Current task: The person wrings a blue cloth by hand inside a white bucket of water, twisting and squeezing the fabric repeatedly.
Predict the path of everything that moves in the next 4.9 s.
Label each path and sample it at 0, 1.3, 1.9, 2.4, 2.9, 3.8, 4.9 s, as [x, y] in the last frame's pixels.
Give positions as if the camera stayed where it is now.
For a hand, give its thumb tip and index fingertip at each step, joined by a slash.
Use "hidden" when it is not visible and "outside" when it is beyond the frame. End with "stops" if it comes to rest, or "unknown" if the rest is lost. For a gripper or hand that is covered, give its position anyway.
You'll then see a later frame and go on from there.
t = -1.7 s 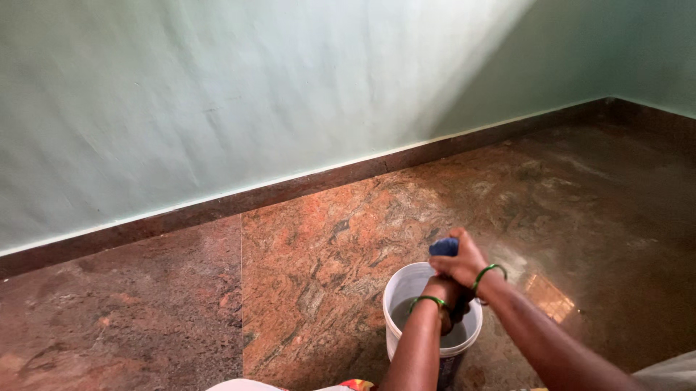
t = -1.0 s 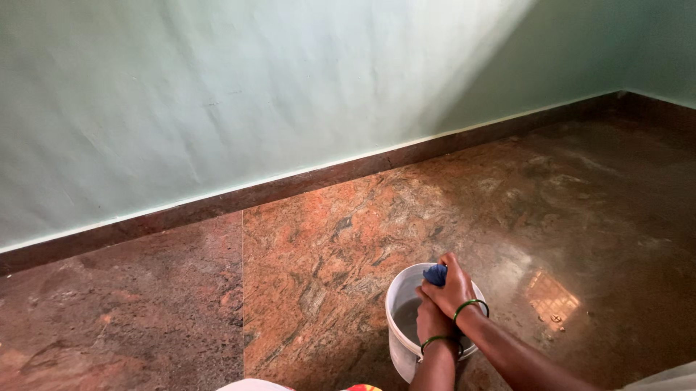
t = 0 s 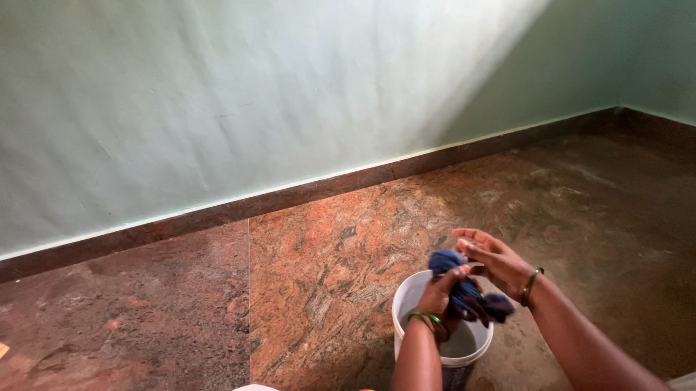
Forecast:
blue cloth: [468, 291] [477, 347] [479, 350] [469, 329] [419, 279] [449, 260] [460, 314]
left hand: [466, 271]/[467, 270] [473, 307]/[442, 308] [472, 316]/[448, 307] [477, 315]/[446, 308] [404, 260]/[412, 270] [463, 251]/[433, 238] [498, 338]/[499, 331]
right hand: [462, 245]/[450, 237] [443, 287]/[435, 274] [443, 292]/[439, 286] [449, 282]/[445, 287] [446, 265]/[423, 258] [458, 234]/[453, 240] [432, 292]/[421, 291]

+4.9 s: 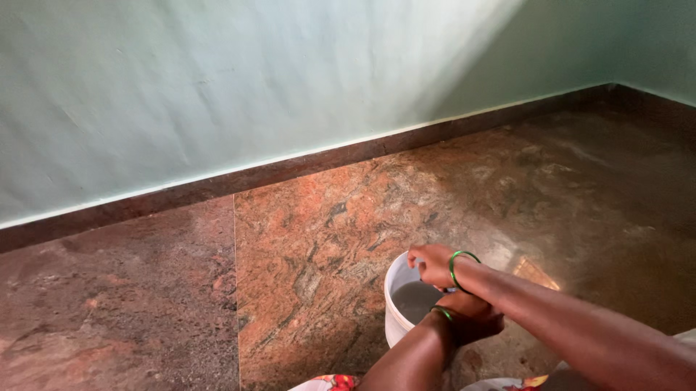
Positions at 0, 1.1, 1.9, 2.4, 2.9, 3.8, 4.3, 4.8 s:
blue cloth: [451, 290] [439, 275] [460, 243] [432, 256] [460, 266] [446, 268] [477, 260] [464, 270]
left hand: [487, 313]/[489, 306] [503, 313]/[495, 302] [431, 237]/[445, 254] [422, 236]/[430, 238] [451, 234]/[477, 252] [470, 282]/[442, 276] [472, 242]/[503, 250] [484, 270]/[481, 277]
right hand: [424, 269]/[413, 268] [413, 246]/[410, 248] [465, 194]/[464, 204] [451, 212]/[435, 219] [455, 217]/[446, 220] [437, 237]/[436, 240] [509, 191]/[454, 183] [444, 244]/[440, 233]

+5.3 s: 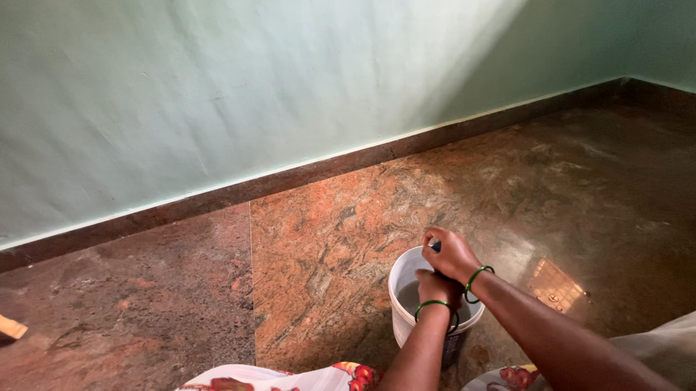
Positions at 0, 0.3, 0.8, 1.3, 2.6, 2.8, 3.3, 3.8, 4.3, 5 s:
blue cloth: [444, 272] [444, 271] [441, 272] [445, 242] [441, 266] [445, 266] [466, 260] [441, 273] [434, 269] [442, 238]
left hand: [459, 273]/[434, 278] [454, 272]/[425, 275] [459, 287]/[430, 274] [453, 231]/[460, 241] [449, 279]/[428, 276] [452, 281]/[432, 272] [463, 246]/[481, 258] [465, 282]/[462, 287] [452, 279]/[426, 274] [456, 238]/[461, 242]
right hand: [427, 251]/[426, 247] [428, 251]/[428, 247] [426, 257]/[431, 250] [458, 199]/[444, 205] [427, 257]/[436, 250] [423, 254]/[438, 250] [478, 216]/[440, 194] [426, 270]/[420, 258] [423, 260]/[429, 247] [473, 197]/[447, 193]

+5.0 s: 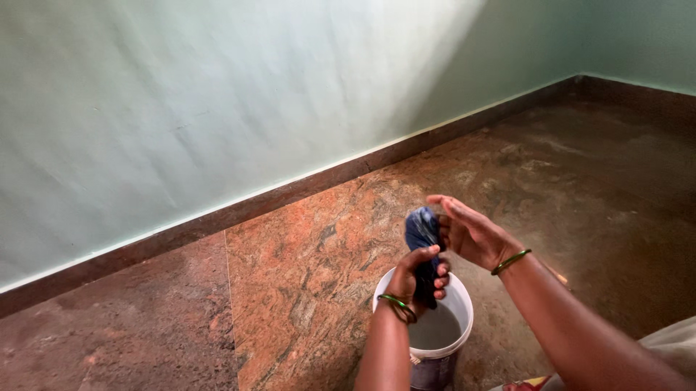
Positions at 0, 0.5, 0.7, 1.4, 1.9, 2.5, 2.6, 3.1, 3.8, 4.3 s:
blue cloth: [424, 252] [463, 271] [443, 273] [440, 287] [443, 295] [439, 276] [448, 276] [435, 279] [445, 245] [434, 255]
left hand: [437, 250]/[444, 254] [480, 270]/[481, 272] [466, 276]/[461, 282] [463, 296]/[433, 299] [458, 304]/[433, 301] [452, 278]/[454, 282] [456, 279]/[463, 281] [454, 293]/[449, 298] [439, 257]/[427, 230] [441, 245]/[440, 255]
right hand: [449, 209]/[425, 205] [438, 243]/[419, 231] [413, 255]/[408, 249] [426, 270]/[427, 269] [421, 275]/[429, 273] [451, 243]/[433, 228] [456, 241]/[429, 225] [419, 266]/[422, 262] [440, 226]/[446, 232] [449, 232]/[437, 221]

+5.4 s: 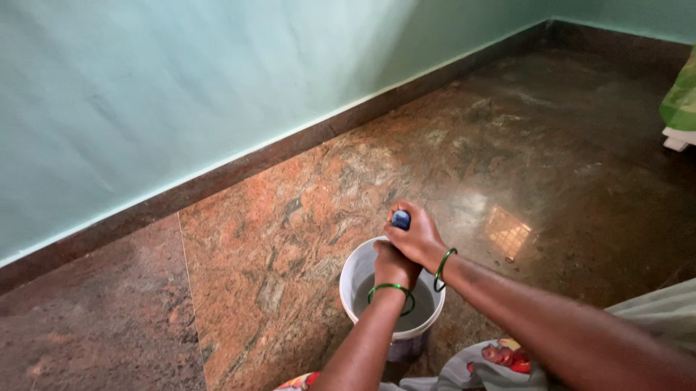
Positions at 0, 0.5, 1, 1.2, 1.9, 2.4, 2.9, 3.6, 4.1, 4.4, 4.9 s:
blue cloth: [401, 234] [399, 223] [419, 238] [403, 235] [395, 240] [405, 213] [400, 231] [427, 258] [400, 249] [401, 257] [417, 256]
left hand: [420, 245]/[388, 247] [414, 243]/[391, 229] [433, 245]/[445, 240] [431, 251]/[425, 254] [415, 250]/[383, 240] [369, 217]/[362, 228] [394, 222]/[411, 228] [449, 270]/[447, 270] [435, 269]/[409, 259] [438, 277]/[405, 262] [447, 275]/[414, 268]
right hand: [388, 227]/[393, 220] [400, 199]/[403, 207] [399, 223]/[372, 200] [388, 240]/[378, 228] [383, 226]/[381, 224] [396, 212]/[412, 202] [413, 184]/[407, 178] [395, 236]/[386, 231] [392, 236]/[381, 235] [396, 240]/[384, 238] [386, 231]/[383, 230]

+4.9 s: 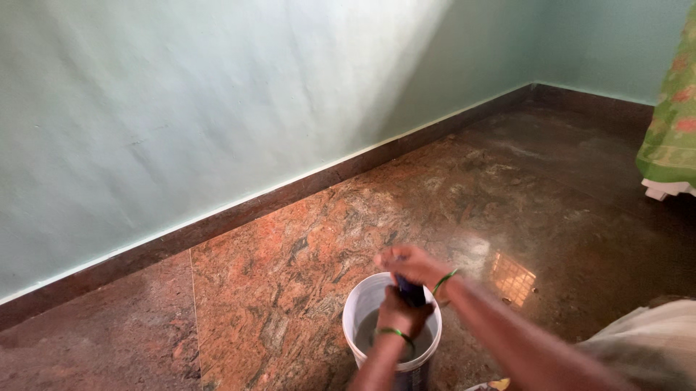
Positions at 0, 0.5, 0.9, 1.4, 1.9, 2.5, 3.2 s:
blue cloth: [409, 287] [429, 276] [422, 283] [407, 293] [408, 299] [398, 292] [374, 276]
left hand: [436, 304]/[406, 299] [423, 270]/[452, 283] [440, 288]/[438, 291] [436, 308]/[394, 295] [426, 311]/[394, 294] [409, 304]/[378, 278] [381, 258]/[385, 264]
right hand: [381, 263]/[378, 262] [428, 224]/[393, 203] [378, 251]/[374, 259] [388, 263]/[388, 268] [384, 254]/[396, 275] [386, 262]/[397, 275] [419, 209]/[422, 220]

